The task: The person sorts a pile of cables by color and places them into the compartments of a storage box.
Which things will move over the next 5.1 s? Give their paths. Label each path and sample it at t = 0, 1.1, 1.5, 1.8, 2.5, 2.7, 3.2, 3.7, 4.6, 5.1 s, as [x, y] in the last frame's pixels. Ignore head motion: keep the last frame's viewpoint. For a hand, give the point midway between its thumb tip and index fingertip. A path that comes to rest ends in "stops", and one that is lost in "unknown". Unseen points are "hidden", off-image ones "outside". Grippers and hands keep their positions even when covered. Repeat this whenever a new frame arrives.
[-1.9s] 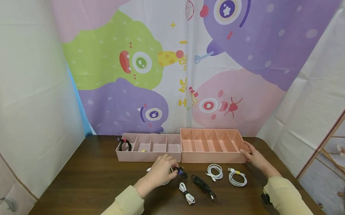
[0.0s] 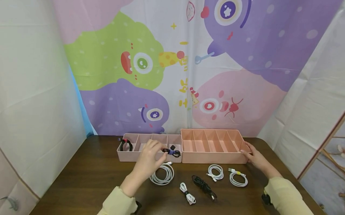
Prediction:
black cable with blue tie: [171, 152] [163, 140] [160, 139] [159, 140] [158, 142] [157, 143] [155, 146] [155, 148] [155, 148] [162, 149]
left hand: [165, 149] [157, 139] [154, 137] [153, 137] [153, 139] [153, 140] [152, 142] stops

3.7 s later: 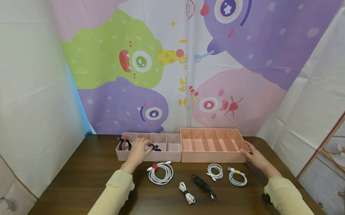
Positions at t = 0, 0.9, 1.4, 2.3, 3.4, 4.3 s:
black cable with blue tie: [154, 148] [154, 147] [162, 149] stops
left hand: [152, 144] [152, 144] [154, 143] [160, 145] [175, 152] [188, 163]

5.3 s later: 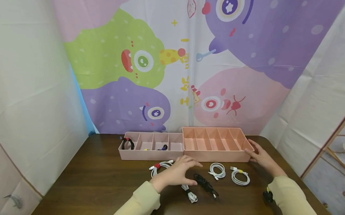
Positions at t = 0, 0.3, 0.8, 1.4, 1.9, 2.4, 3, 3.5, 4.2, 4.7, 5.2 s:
left hand: [197, 171] [196, 174] [196, 175] [196, 178] [194, 178] [193, 178] [193, 177] [194, 177] [197, 177] [197, 176] [197, 172]

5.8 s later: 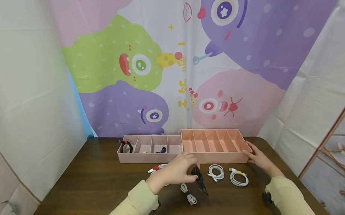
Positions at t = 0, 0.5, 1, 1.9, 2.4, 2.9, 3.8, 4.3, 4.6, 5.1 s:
long black bundled cable: [200, 180] [197, 172] [194, 163] [186, 152] [180, 146] [175, 141] [170, 143] [171, 147] stops
left hand: [195, 169] [192, 162] [188, 155] [180, 144] [175, 140] [169, 136] [164, 138] [167, 142] stops

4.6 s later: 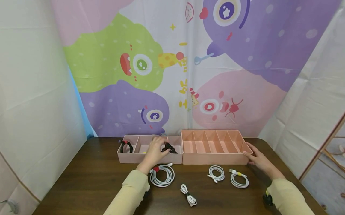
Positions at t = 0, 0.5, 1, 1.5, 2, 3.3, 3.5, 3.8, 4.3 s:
left hand: [168, 144] [168, 145] [164, 143] [153, 138] [138, 137] [121, 147] [122, 147] [124, 147] [125, 146]

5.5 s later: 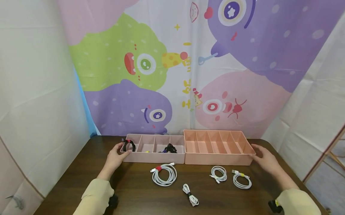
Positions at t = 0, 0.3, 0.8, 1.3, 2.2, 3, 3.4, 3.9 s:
right hand: [245, 147] [246, 148] [244, 150] [242, 155] [241, 166] [240, 171] stops

